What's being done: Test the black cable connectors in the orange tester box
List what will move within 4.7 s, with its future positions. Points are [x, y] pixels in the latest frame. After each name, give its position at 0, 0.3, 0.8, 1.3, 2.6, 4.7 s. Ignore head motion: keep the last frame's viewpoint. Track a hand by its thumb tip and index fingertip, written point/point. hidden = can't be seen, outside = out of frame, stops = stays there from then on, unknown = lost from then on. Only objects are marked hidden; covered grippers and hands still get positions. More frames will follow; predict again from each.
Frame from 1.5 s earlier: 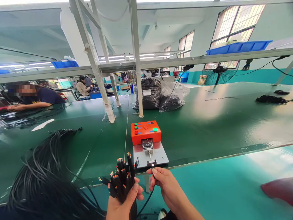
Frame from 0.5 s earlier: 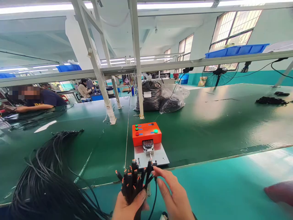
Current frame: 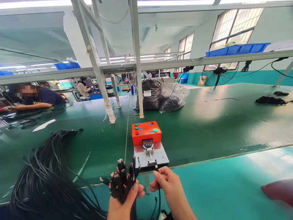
bundle of black cables: [123, 183] [125, 185] [127, 184] hidden [129, 183] [135, 186]
right hand: [154, 167]/[157, 176] [151, 166]/[154, 173] [150, 162]/[153, 169] [146, 191]/[145, 185] [151, 165]/[153, 172] [151, 180]/[147, 173]

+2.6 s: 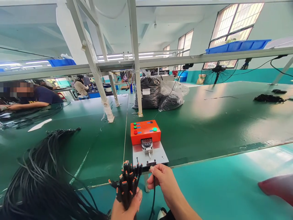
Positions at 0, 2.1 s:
bundle of black cables: [127, 185] [134, 187]
left hand: [141, 188]/[137, 182] [146, 192]/[145, 181]
right hand: [150, 165]/[152, 172] [150, 182]/[145, 175]

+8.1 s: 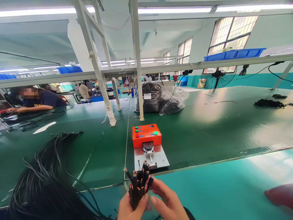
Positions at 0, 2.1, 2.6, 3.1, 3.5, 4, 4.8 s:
bundle of black cables: [138, 186] [129, 182] [132, 183] [135, 184] [128, 184] [128, 185] [131, 184]
left hand: [151, 193]/[150, 187] [140, 184]/[142, 185] unknown
right hand: [151, 198]/[145, 181] [154, 171]/[151, 179] [152, 166]/[150, 172] [150, 195]/[146, 191] [153, 172]/[151, 180] [152, 167]/[152, 175] [152, 180]/[153, 182]

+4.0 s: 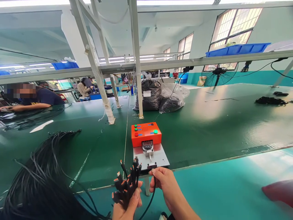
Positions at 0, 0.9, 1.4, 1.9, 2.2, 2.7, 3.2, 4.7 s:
black cable: hidden [159, 204] [154, 198] [153, 195] [153, 195] [156, 198] [153, 197] [157, 199]
left hand: [139, 187]/[141, 184] [139, 188]/[143, 199] [141, 189]/[144, 193] stops
right hand: [151, 166]/[151, 175] [152, 181]/[152, 182] [151, 168]/[153, 176] [150, 166]/[152, 173] [150, 167]/[153, 174] [152, 173]/[152, 180] [152, 168]/[150, 172] [151, 171]/[155, 179]

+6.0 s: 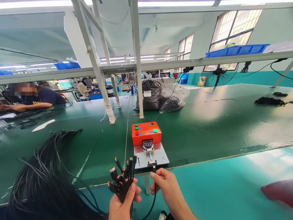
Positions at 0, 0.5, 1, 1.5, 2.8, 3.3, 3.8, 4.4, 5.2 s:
bundle of black cables: [123, 182] [127, 184] [134, 185] [124, 184] [123, 183] [125, 183] [128, 183] [135, 184] [128, 185]
black cable: hidden hidden [148, 175] [155, 194] hidden hidden hidden hidden hidden
black cable: hidden hidden hidden hidden hidden hidden hidden [149, 176] [154, 196]
left hand: [135, 183]/[136, 182] [139, 185]/[142, 187] [147, 191]/[146, 193] [137, 184]/[139, 194] [135, 183]/[138, 184] unknown
right hand: [149, 171]/[156, 180] [150, 163]/[153, 172] [149, 195]/[147, 175] [152, 169]/[151, 176] [155, 166]/[151, 178] [151, 164]/[149, 173] [145, 211]/[141, 202] [152, 167]/[147, 172] [153, 167]/[151, 173]

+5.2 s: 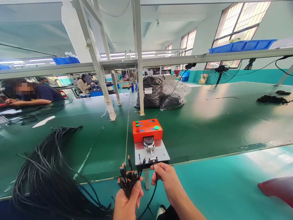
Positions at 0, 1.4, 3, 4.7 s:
bundle of black cables: [130, 180] [144, 186] [129, 182] [134, 177]
left hand: [142, 179]/[141, 179] [152, 187]/[154, 181] [139, 180]/[141, 181] [142, 181]/[143, 185]
right hand: [154, 163]/[152, 169] [152, 174]/[148, 182] [151, 161]/[153, 169] [151, 194]/[147, 188]

